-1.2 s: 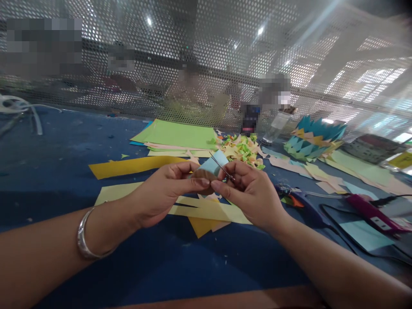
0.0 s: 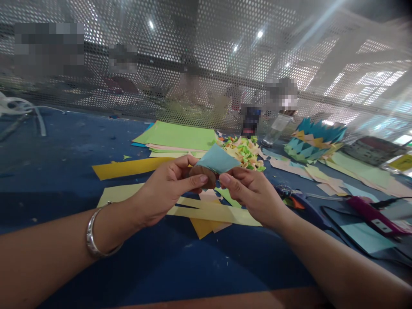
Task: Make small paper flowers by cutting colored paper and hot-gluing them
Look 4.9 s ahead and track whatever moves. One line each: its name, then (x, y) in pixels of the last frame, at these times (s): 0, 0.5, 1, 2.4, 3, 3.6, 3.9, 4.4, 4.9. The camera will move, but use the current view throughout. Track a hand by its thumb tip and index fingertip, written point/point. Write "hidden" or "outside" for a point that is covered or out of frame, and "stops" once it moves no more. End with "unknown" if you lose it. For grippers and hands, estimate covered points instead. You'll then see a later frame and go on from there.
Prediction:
light blue paper piece: (217, 160) (219, 162) (221, 165) (194, 168) (199, 173) (196, 163) (204, 165) (219, 170) (206, 166)
small metal scissors: (218, 174) (218, 176) (218, 175) (221, 174) (228, 177) (223, 172) stops
left hand: (211, 176)/(206, 172) (210, 175)/(207, 179) (211, 177)/(210, 178) (211, 183)/(212, 180) (214, 184)/(214, 183) (211, 173)/(212, 170) (213, 177)/(212, 175) stops
right hand: (221, 177)/(224, 192) (220, 177)/(233, 197) (220, 175)/(227, 194) (224, 174)/(228, 190) (214, 188)/(222, 187) (227, 170)/(228, 187) (226, 173)/(227, 192) (225, 173)/(229, 194) (225, 172)/(230, 194)

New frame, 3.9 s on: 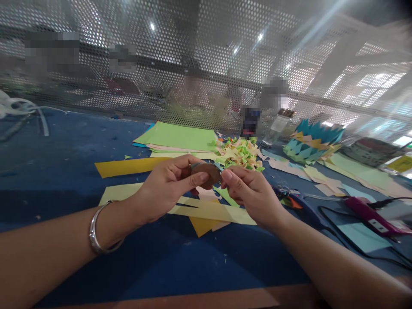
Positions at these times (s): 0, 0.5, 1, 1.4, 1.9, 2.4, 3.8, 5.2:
large brown cardboard circle: (206, 175) (203, 174) (204, 174) (204, 175) (205, 175) (205, 175) (202, 180) (208, 211)
light blue paper piece: (203, 165) (217, 169) (205, 166) (195, 163) (196, 164) (197, 164) (214, 170) hidden
small metal scissors: (221, 174) (220, 173) (220, 172) (219, 172) (220, 172) (219, 172) (215, 174) (232, 160)
left hand: (211, 176)/(211, 174) (209, 175)/(210, 175) (209, 174)/(210, 175) (209, 174)/(209, 175) (209, 174)/(210, 175) (210, 177)/(210, 176) (210, 181)/(209, 182) (215, 218)/(222, 204)
right hand: (224, 172)/(225, 191) (223, 173)/(227, 193) (223, 171)/(228, 193) (223, 171)/(228, 194) (222, 171)/(229, 192) (222, 170)/(230, 193) (216, 178)/(224, 194) (234, 163)/(240, 180)

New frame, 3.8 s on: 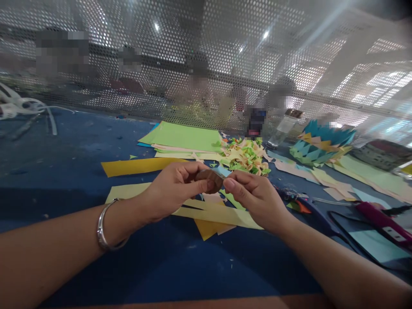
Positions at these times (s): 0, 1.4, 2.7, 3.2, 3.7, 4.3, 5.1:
large brown cardboard circle: (209, 181) (214, 213) (205, 245) stops
light blue paper piece: (221, 172) hidden (226, 239) stops
small metal scissors: (222, 176) (240, 162) (236, 167) (238, 168) (236, 169) (237, 166) (240, 164)
peach paper strip: (213, 199) (213, 199) (213, 199) (213, 199) (213, 199) (213, 181) (233, 169)
golden yellow paper strip: (152, 164) (152, 164) (152, 164) (162, 163) (150, 164) (153, 164) (166, 163)
left hand: (217, 184)/(216, 184) (222, 221)/(229, 207) (201, 202)/(205, 194) (201, 179)/(205, 167) (196, 170)/(193, 161) (204, 162)/(199, 163) (202, 137)/(201, 143)
right hand: (224, 181)/(231, 197) (242, 165)/(248, 182) (237, 171)/(245, 184) (232, 174)/(246, 185) (228, 175)/(244, 184) (230, 170)/(244, 181) (234, 170)/(237, 174)

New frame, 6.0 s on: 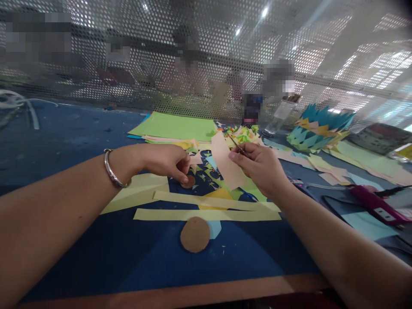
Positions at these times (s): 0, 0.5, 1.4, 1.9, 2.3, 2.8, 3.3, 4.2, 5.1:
small metal scissors: (239, 149) (243, 145) (243, 144) (235, 151) (234, 151) (233, 154) (229, 157) (228, 157) (241, 145)
peach paper strip: (227, 160) (229, 160) (226, 151) (219, 149) (219, 148) (213, 143) (213, 142) (212, 141) (225, 137)
small brown cardboard circle: (188, 181) (193, 175) (227, 170) (221, 165) (221, 165) (218, 159) (218, 159) (216, 158) (221, 153)
left hand: (186, 181)/(184, 177) (195, 175)/(194, 171) (228, 166)/(225, 160) (232, 161)/(230, 162) (228, 156)/(227, 161) (219, 152)/(221, 155) (219, 153)/(222, 156) (218, 152)/(222, 155) (230, 152)/(229, 151)
right hand: (229, 153)/(232, 157) (233, 150)/(236, 154) (230, 149)/(236, 152) (223, 157)/(229, 160) (223, 158)/(231, 163) (221, 165)/(229, 153) (220, 167)/(224, 154) (219, 167)/(224, 154) (229, 153)/(236, 156)

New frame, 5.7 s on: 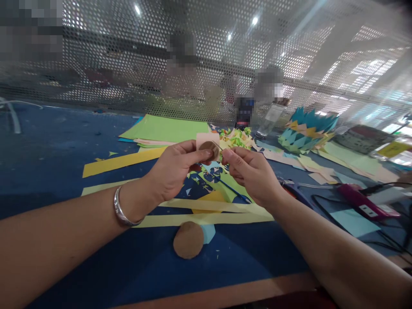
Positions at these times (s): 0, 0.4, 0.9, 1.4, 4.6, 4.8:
small metal scissors: (222, 150) (221, 150) (221, 150) (220, 151) (218, 158) (217, 158)
left hand: (216, 150)/(216, 150) (219, 153)/(217, 154) (213, 153)/(212, 154) (211, 154)/(211, 155) (209, 163)/(209, 168) (208, 164)/(210, 169)
right hand: (224, 150)/(227, 166) (224, 150)/(230, 170) (223, 149)/(231, 171) (223, 152)/(231, 172) (220, 157)/(231, 175) (218, 158)/(231, 176)

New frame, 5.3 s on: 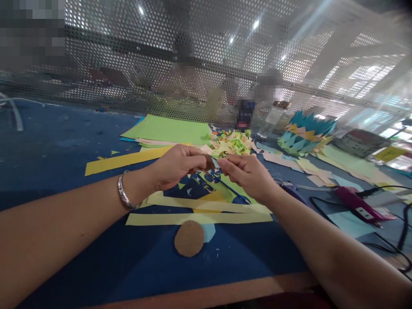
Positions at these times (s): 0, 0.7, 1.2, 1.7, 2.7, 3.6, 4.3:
small metal scissors: (217, 159) (217, 158) (218, 161) (217, 158) (224, 153) (220, 153) (221, 154)
left hand: (207, 167)/(203, 171) (209, 166)/(211, 167) (210, 167)/(214, 171) (207, 163)/(209, 167) (222, 160)/(215, 163) (221, 159)/(216, 162) (215, 162)/(216, 165)
right hand: (218, 161)/(230, 178) (219, 159)/(230, 176) (218, 161)/(230, 178) (217, 160)/(227, 172) (219, 156)/(224, 166) (224, 153)/(228, 174) (223, 154)/(230, 175)

